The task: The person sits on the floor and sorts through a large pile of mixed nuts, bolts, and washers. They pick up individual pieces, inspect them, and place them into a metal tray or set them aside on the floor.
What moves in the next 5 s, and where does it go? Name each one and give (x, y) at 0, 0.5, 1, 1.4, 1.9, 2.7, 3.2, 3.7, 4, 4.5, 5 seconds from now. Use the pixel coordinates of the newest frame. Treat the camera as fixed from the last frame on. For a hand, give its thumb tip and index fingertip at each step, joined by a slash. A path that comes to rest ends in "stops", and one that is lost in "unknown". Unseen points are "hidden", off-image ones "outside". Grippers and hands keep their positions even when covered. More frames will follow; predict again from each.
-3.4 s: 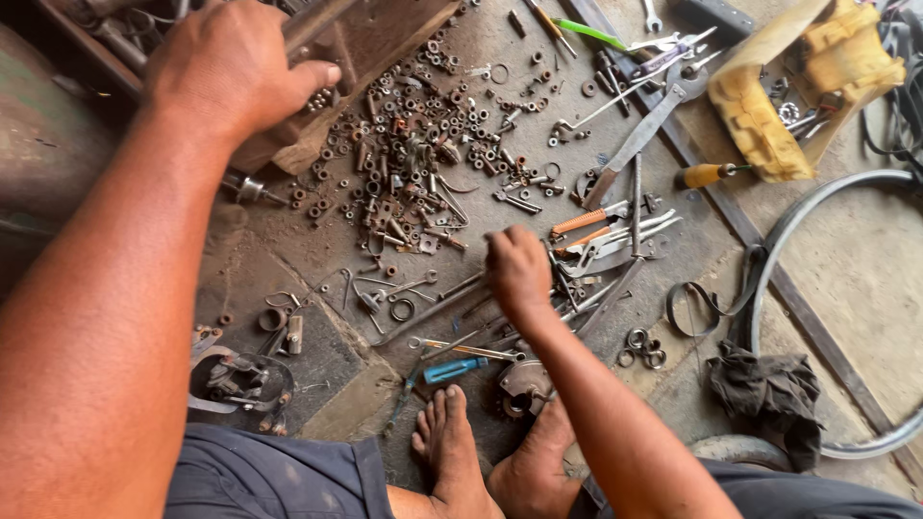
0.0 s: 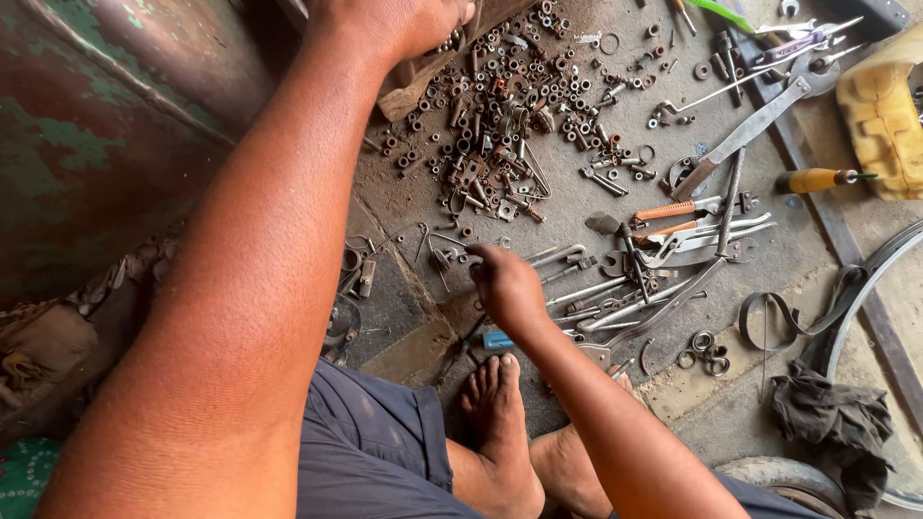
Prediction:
small open-ended spanner: (464, 251) (491, 252) (481, 256) stops
right hand: (475, 270)/(474, 252) (441, 267)/(445, 249) (475, 181)/(458, 161) (534, 168)/(513, 128) (528, 133)/(520, 109) (498, 109)/(502, 99) (500, 110)/(500, 91) (547, 101)/(563, 72) (501, 71)/(506, 45) (492, 76)/(504, 52) (542, 93)/(551, 72)

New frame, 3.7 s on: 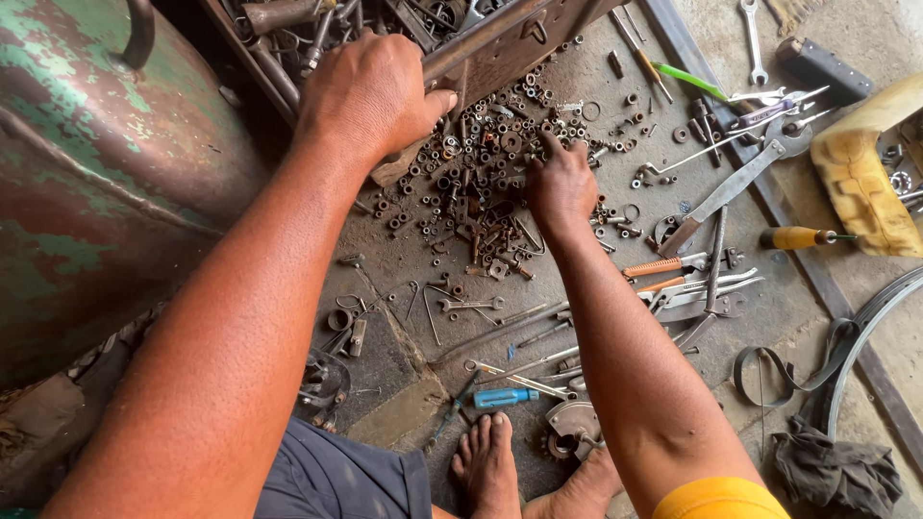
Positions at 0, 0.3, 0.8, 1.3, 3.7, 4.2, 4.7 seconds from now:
right hand: (529, 162)/(542, 134) (484, 137)/(487, 114) (475, 142)/(485, 120) (522, 158)/(529, 139) (544, 275)/(546, 262) (540, 245)/(549, 236) (573, 319)/(585, 321)

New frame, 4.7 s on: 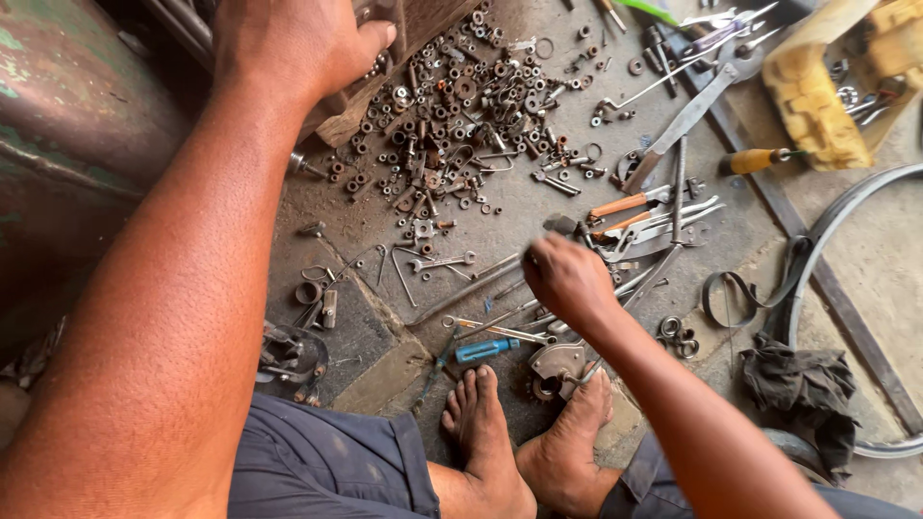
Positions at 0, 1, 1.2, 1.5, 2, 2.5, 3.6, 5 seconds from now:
right hand: (529, 259)/(541, 260) (484, 195)/(475, 174) (483, 187)/(478, 176) (505, 205)/(503, 196) (843, 202)/(831, 193) (641, 204)/(643, 187) (516, 153)/(497, 121) (578, 105)/(566, 76)

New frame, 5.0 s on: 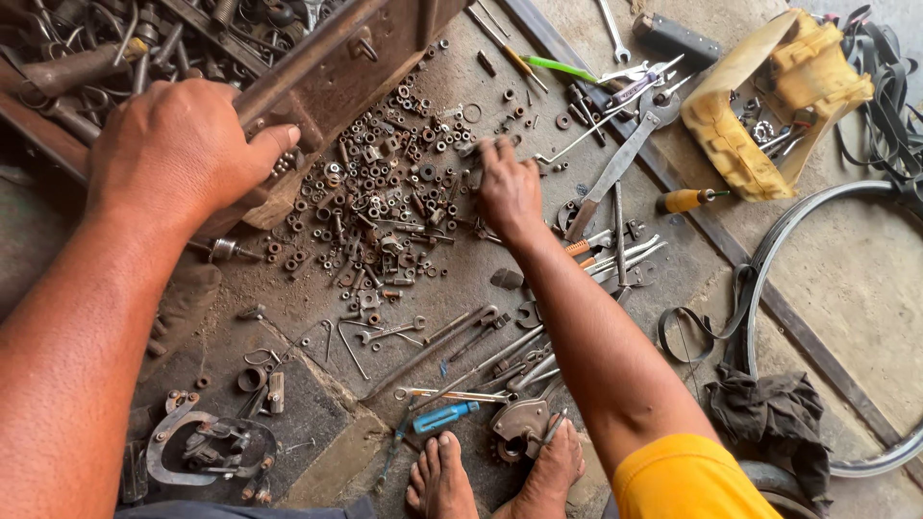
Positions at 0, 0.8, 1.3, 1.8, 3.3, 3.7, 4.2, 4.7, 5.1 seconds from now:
small shiny nut: hidden (480, 183) (435, 144) (432, 122) (704, 130) hidden hidden hidden hidden
left hand: (289, 138)/(219, 131) (285, 135)/(224, 128) (277, 133)/(225, 131) (280, 131)/(230, 131) (289, 131)/(222, 133) (270, 138)/(241, 128) (273, 133)/(208, 122) (281, 130)/(220, 129) (284, 133)/(219, 121)
right hand: (499, 162)/(484, 137) (473, 177)/(475, 167) (426, 152)/(427, 136) (425, 119)/(428, 110) (689, 131)/(695, 124) (809, 142)/(812, 134) (530, 124)/(525, 109) (440, 118)/(447, 111) (747, 123)/(754, 112)

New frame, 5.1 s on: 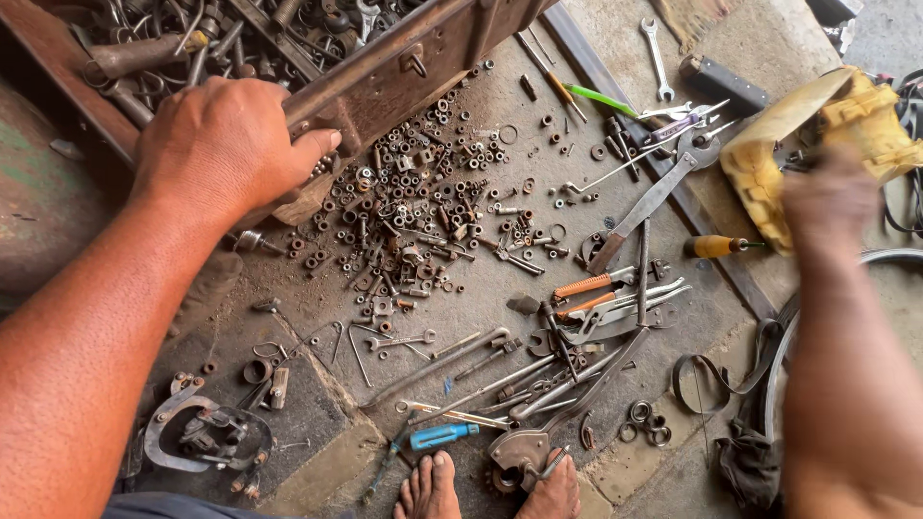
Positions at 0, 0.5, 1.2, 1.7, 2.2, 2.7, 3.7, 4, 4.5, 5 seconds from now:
right hand: (802, 178)/(811, 167) (620, 169)/(611, 147) (468, 182)/(456, 172) (492, 174)/(482, 147) (500, 186)/(485, 157) (464, 197)/(458, 172) (433, 160)/(415, 129) (421, 181)/(399, 153) (411, 176)/(387, 152) (461, 136)/(442, 118)

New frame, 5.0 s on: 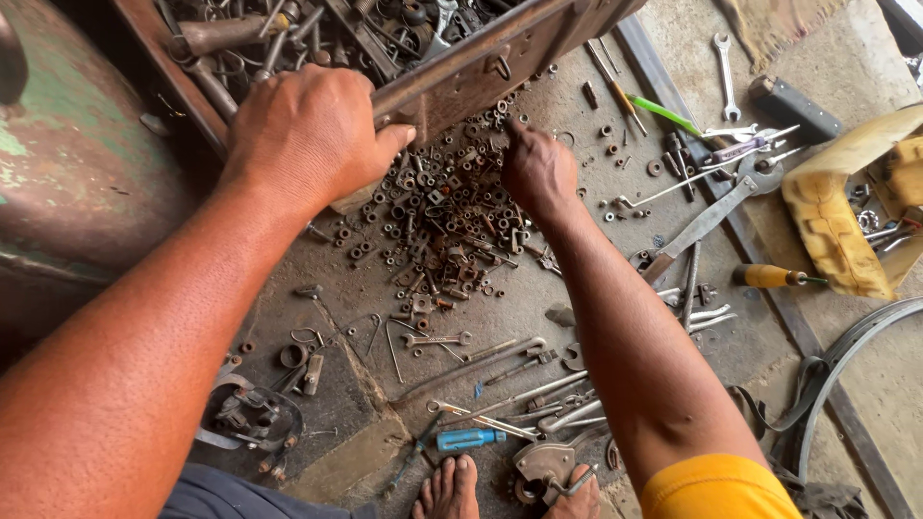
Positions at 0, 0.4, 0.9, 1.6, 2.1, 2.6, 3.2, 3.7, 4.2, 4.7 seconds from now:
thin bent steel rod: (671, 189) (671, 189) (671, 189) (671, 189) (671, 189) (671, 189) (671, 189) (667, 196) (663, 205) (711, 188)
large rusty flat washer: (653, 169) (653, 169) (653, 169) (653, 169) (653, 169) (653, 169) (653, 169) (653, 169) (653, 169) (621, 186)
short dark metal sleeve: (590, 95) (590, 95) (590, 95) (590, 95) (590, 95) (590, 95) (608, 90) (565, 128) stops
left hand: (410, 136)/(354, 121) (405, 134)/(349, 121) (406, 134)/(350, 121) (412, 133)/(349, 121) (410, 139)/(340, 123) (412, 145)/(345, 129) stops
right hand: (519, 139)/(501, 120) (517, 155)/(502, 136) (488, 157)/(501, 117) (559, 90)/(557, 62) (551, 195)/(535, 160) (637, 152)/(637, 139) (598, 110)/(589, 85) (673, 147)/(659, 138) (708, 165)/(706, 157) (659, 205)/(649, 185)

